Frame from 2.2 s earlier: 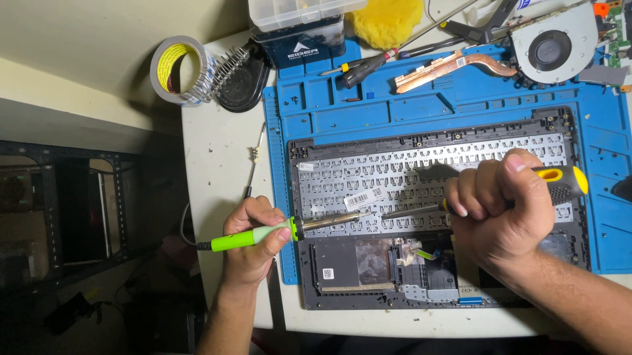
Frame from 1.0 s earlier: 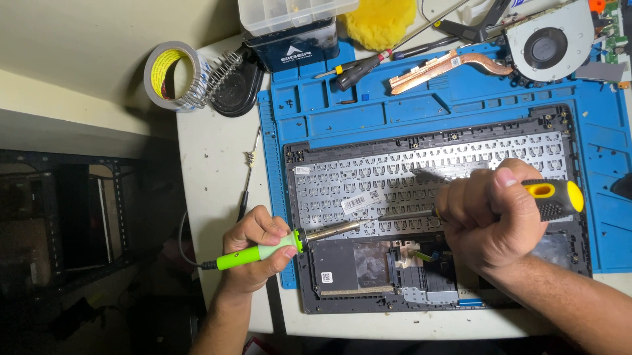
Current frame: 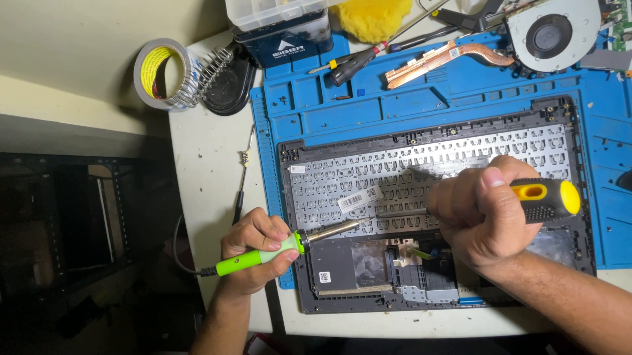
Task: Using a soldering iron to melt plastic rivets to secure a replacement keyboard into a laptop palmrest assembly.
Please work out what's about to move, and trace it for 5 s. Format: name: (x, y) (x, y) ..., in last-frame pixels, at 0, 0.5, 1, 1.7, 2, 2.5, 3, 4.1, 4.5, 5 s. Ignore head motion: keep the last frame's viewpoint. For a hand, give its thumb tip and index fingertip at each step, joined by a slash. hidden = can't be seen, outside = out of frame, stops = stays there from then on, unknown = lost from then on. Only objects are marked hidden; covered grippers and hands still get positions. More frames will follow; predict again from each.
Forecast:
large yellow and black screwdriver: (479, 205) (481, 204) (483, 206) (484, 209) (483, 210) (484, 211) (484, 211) (488, 211) stops
left hand: (295, 253)/(272, 255) (296, 254)/(274, 258) (297, 255)/(276, 257) (297, 250)/(279, 255) (308, 241)/(287, 257) (290, 232)/(275, 247) (289, 223)/(274, 240) (297, 236)/(288, 232) (305, 261)/(284, 253) (287, 263)/(274, 257)
right hand: (488, 174)/(490, 201) (483, 170)/(487, 203) (485, 175)/(487, 204) (480, 182)/(484, 211) (478, 186)/(483, 215) (479, 184)/(481, 213) (477, 184)/(480, 213) (480, 185)/(481, 213) stops

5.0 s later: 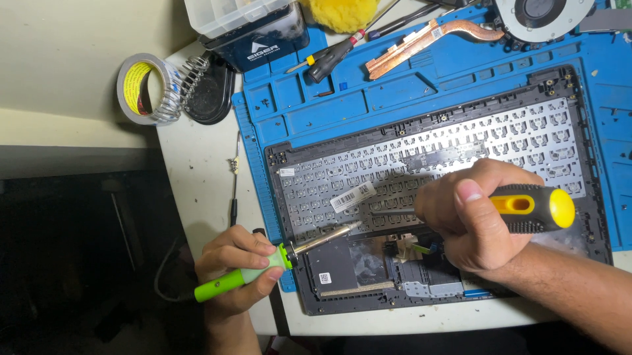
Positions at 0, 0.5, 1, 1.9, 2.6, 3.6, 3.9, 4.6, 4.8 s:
green soldering iron: (275, 259) (280, 243) stops
left hand: (280, 270)/(265, 265) (276, 237)/(268, 242) (274, 229)/(265, 242) (273, 228)/(265, 243) (275, 232)/(264, 245) (274, 233)/(263, 247) stops

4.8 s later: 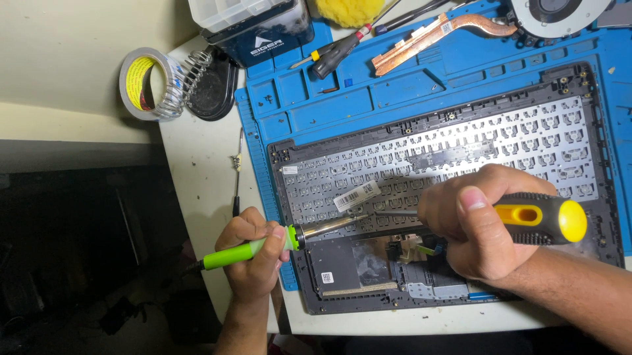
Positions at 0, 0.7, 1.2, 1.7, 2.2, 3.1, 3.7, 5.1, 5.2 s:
green soldering iron: (284, 239) (284, 239) (283, 239) (252, 235) (236, 236) (239, 236) (238, 238) (255, 239) (254, 239)
large yellow and black screwdriver: (482, 216) (482, 214) (482, 215) (481, 209) (479, 201) (477, 196) (480, 192) (473, 189) (475, 185)
left hand: (278, 231)/(264, 248) (278, 232)/(267, 246) (276, 230)/(263, 246) (235, 231)/(227, 245) (214, 235)/(210, 248) (214, 238)/(210, 253) (213, 238)/(209, 253) (236, 240)/(227, 253) (235, 241)/(225, 255)
right hand: (468, 191)/(470, 221) (469, 189)/(472, 219) (468, 191)/(470, 221) (470, 182)/(477, 214) (474, 176)/(477, 206) (469, 170)/(476, 200) (476, 163)/(482, 197) (480, 160)/(481, 192) (481, 155)/(487, 186)

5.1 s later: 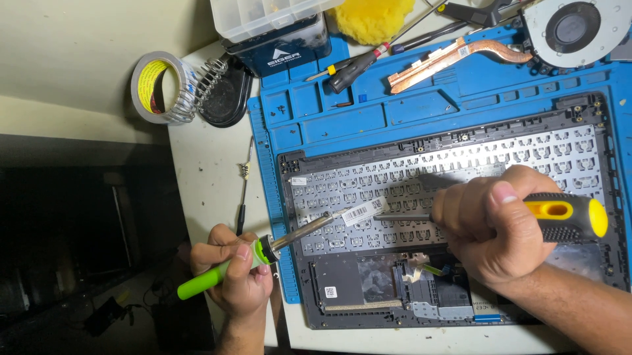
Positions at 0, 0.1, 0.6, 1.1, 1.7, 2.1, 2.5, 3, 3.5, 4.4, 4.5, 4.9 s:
green soldering iron: (262, 251) (261, 252) (260, 252) (262, 252) (274, 254) (282, 252) (284, 253) (284, 253) (288, 251) (292, 252) stops
left hand: (242, 252)/(232, 265) (242, 253)/(230, 267) (241, 252)/(229, 266) (242, 254)/(231, 265) (259, 248)/(252, 263) (272, 246)/(263, 262) (271, 248)/(262, 264) (272, 247)/(264, 263) (277, 247)/(269, 261) (284, 246)/(272, 264) stops
right hand: (500, 189)/(498, 220) (500, 182)/(505, 213) (508, 187)/(508, 214) (512, 179)/(511, 203) (500, 183)/(500, 212) (502, 186)/(504, 217) (507, 183)/(508, 209) (506, 191)/(504, 220) (498, 184)/(499, 215) (488, 191)/(493, 226) stops

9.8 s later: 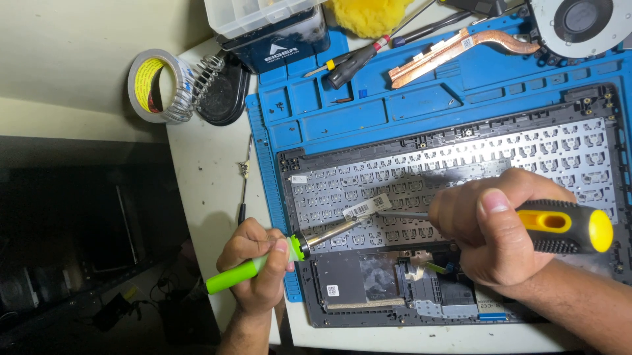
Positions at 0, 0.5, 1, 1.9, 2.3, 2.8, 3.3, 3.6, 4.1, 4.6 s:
green soldering iron: (291, 249) (290, 250) (285, 251) (239, 256) (242, 255) (187, 278) outside (151, 331) (259, 228) (265, 208)
large yellow and black screwdriver: (496, 222) (495, 221) (496, 222) (493, 219) (493, 218) (499, 205) (581, 211) outside (598, 152) (513, 133)
left hand: (281, 243)/(270, 262) (280, 244)/(269, 262) (271, 244)/(262, 262) (211, 260)/(203, 268) (217, 258)/(206, 270) (159, 285)/(146, 297) outside outside (239, 227)/(218, 241) (250, 199)/(232, 219)
right hand: (491, 193)/(492, 224) (489, 194)/(491, 225) (491, 193)/(493, 224) (491, 192)/(493, 226) (491, 191)/(494, 224) (508, 173)/(508, 203) outside/(620, 203) outside outside/(617, 150) (521, 85)/(531, 130)

